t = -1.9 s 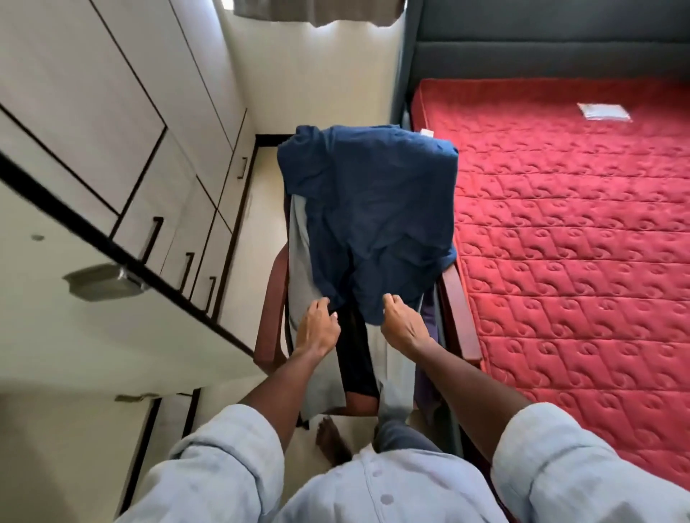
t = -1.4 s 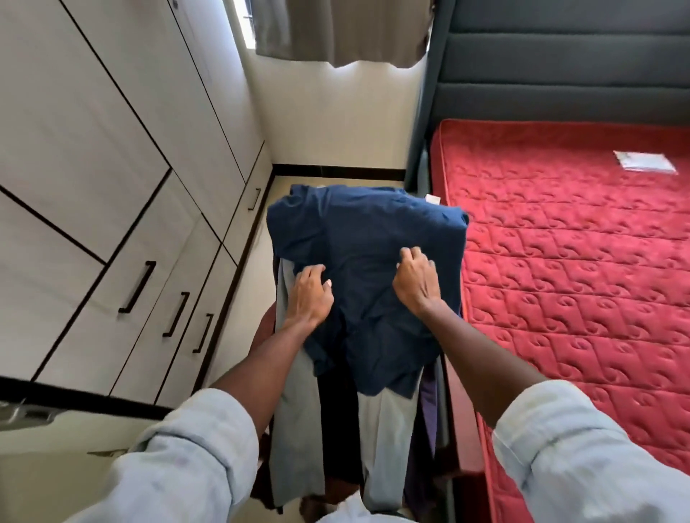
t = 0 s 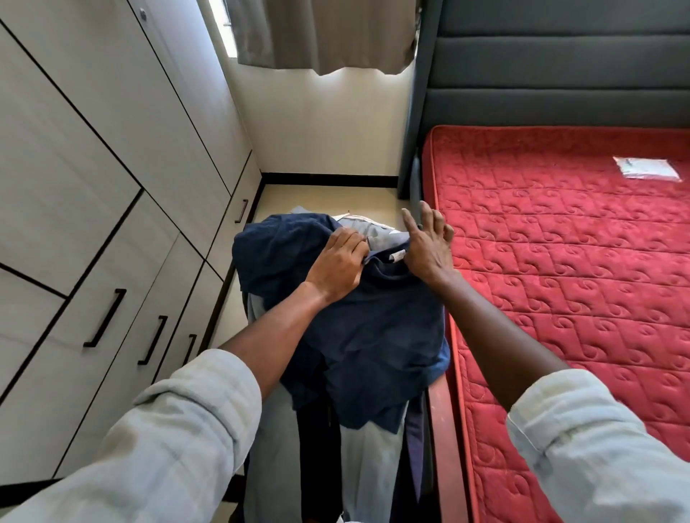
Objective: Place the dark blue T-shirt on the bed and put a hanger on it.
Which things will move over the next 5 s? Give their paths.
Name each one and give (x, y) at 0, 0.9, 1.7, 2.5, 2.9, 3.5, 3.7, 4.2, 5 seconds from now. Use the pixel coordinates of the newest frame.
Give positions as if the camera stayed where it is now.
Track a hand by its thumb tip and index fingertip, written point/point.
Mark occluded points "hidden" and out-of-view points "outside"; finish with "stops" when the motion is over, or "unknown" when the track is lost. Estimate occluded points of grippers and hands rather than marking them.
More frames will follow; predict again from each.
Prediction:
dark blue T-shirt: (361, 318) (308, 474) outside hidden hidden hidden hidden hidden outside
left hand: (359, 258)/(361, 254) (221, 456)/(212, 454) unknown
right hand: (414, 251)/(406, 213) (321, 476)/(351, 469) outside unknown

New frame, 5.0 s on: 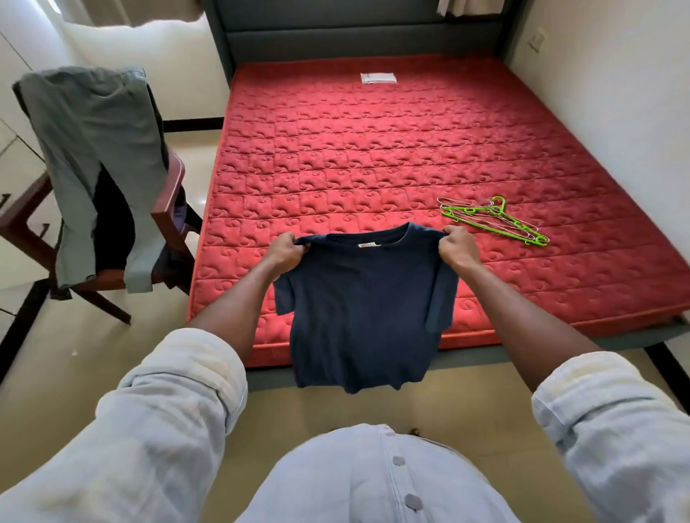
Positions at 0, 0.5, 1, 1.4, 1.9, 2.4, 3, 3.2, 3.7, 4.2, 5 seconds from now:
dark blue T-shirt: (364, 307) (393, 305) (424, 311) (410, 312) (393, 258) (386, 268) (380, 270) (377, 265) (384, 263) (384, 263) (401, 251)
left hand: (305, 247)/(299, 252) (333, 242)/(324, 255) (355, 269)/(346, 272) (344, 260)/(336, 270) (324, 199)/(327, 202) (359, 269)/(357, 263) (322, 228)/(320, 229) (320, 230)/(304, 224) (366, 261)/(357, 251) (393, 284)/(387, 273) (463, 248)/(457, 238)
right hand: (451, 246)/(442, 246) (482, 243)/(483, 240) (482, 258)/(480, 263) (465, 248)/(471, 254) (448, 191)/(447, 194) (414, 254)/(411, 252) (394, 250)/(389, 240) (393, 249)/(387, 240) (406, 260)/(415, 250) (426, 275)/(436, 265) (484, 249)/(482, 239)

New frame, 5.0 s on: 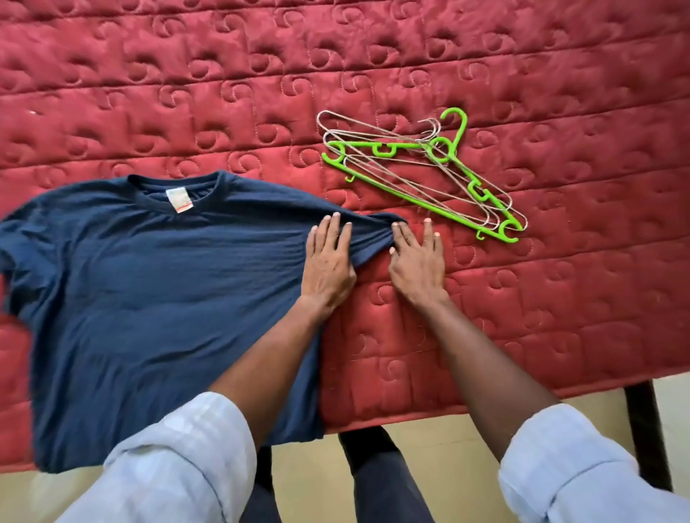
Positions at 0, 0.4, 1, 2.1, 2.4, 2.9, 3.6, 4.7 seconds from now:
dark blue T-shirt: (178, 307) (184, 287) (184, 287) (184, 287) (184, 287) (172, 319) (175, 312) (187, 305)
thin wire hanger: hidden hidden (426, 177) (244, 215) (146, 227) (95, 214) (121, 188) (201, 169)
left hand: (343, 263)/(344, 229) (383, 234)/(386, 201) (378, 223)/(386, 202) (240, 241)/(219, 203) (147, 212)/(146, 210) (81, 186)/(99, 204) (109, 150)/(121, 167) (160, 157)/(165, 171)
right hand: (395, 253)/(398, 224) (443, 219)/(435, 209) (441, 183)/(453, 179) (299, 236)/(285, 239) (206, 237)/(192, 242) (193, 196)/(196, 210) (219, 180)/(222, 178) (174, 155)/(201, 167)

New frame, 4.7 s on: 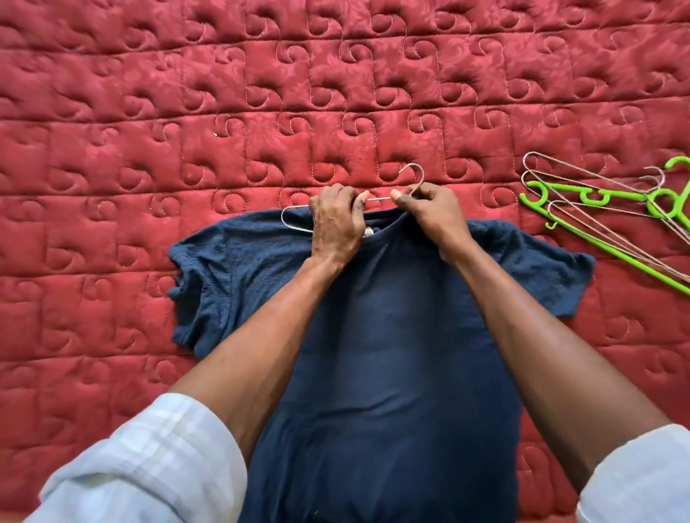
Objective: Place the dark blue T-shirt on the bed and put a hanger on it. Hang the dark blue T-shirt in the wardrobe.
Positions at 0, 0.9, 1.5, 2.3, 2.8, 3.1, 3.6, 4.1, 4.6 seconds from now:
dark blue T-shirt: (383, 361) (377, 357) (368, 354) (355, 365) (341, 434) outside hidden hidden hidden
thin wire hanger: (404, 207) (421, 201) (398, 206) (362, 198) (344, 228) (324, 482) hidden hidden hidden
left hand: (362, 192)/(357, 205) (318, 218)/(305, 220) (306, 195)/(307, 202) (305, 225)/(306, 214) (261, 256)/(276, 246) (207, 412)/(219, 371) unknown
right hand: (388, 192)/(400, 204) (395, 186)/(401, 196) (378, 197)/(402, 211) (356, 188)/(362, 198) (343, 207)/(351, 214) (332, 391)/(349, 387) unknown

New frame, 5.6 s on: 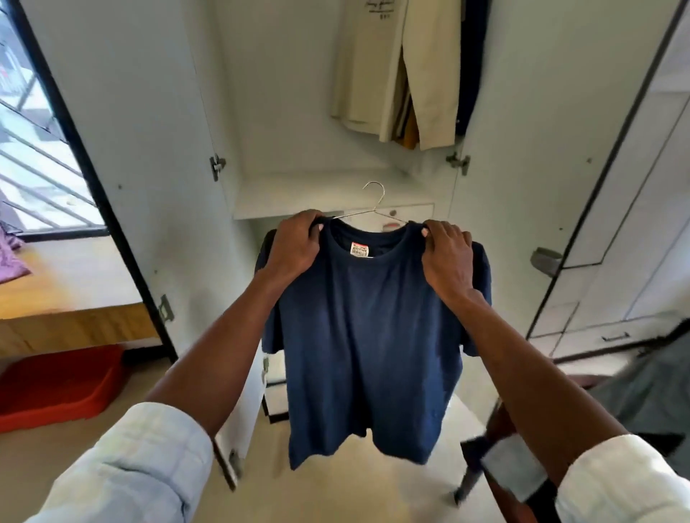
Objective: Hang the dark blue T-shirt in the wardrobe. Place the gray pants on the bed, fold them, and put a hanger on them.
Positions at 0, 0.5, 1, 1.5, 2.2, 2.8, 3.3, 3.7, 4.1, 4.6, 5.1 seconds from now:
dark blue T-shirt: (369, 340) (340, 155) (354, 59) (370, 26) (378, 10) (372, 17) (364, 29) (364, 29) hidden hidden hidden
thin wire hanger: (374, 211) (344, 7) outside outside outside outside outside hidden hidden hidden hidden
left hand: (315, 225)/(323, 219) (297, 25)/(304, 19) outside outside outside outside (348, 20)/(351, 20) (367, 126)/(370, 130) (378, 264)/(379, 269) (356, 355)/(362, 354) (373, 365)/(380, 368)
right hand: (434, 233)/(428, 227) (396, 26)/(396, 30) outside outside outside outside (366, 18)/(365, 18) (383, 128)/(382, 128) (397, 265)/(395, 264) (380, 360)/(381, 363) (394, 389)/(395, 391)

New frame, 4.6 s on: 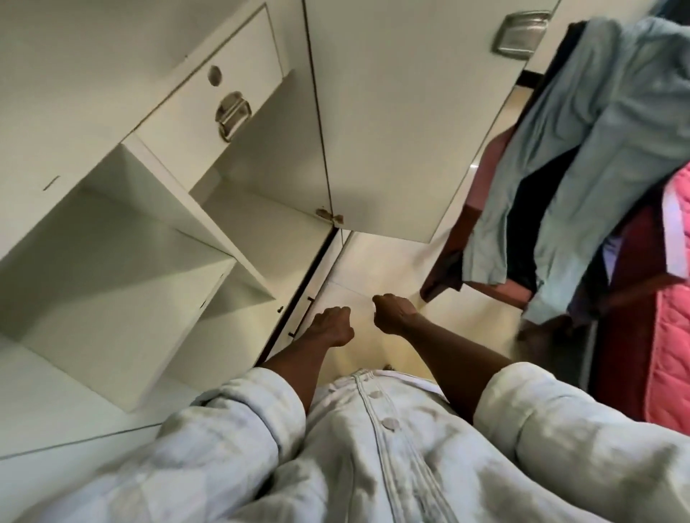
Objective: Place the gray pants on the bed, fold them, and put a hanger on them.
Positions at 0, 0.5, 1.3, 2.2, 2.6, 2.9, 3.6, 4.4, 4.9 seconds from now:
left hand: (348, 328)/(345, 315) (377, 320)/(378, 312) (569, 237)/(566, 236) (642, 6)/outside (644, 10)/(621, 13) outside (678, 34)/(678, 33) (682, 36)/(670, 39) (641, 13)/(611, 13)
right hand: (380, 309)/(378, 307) (426, 327)/(424, 324) (646, 256)/(637, 248) outside outside outside outside (681, 63)/(682, 62) outside

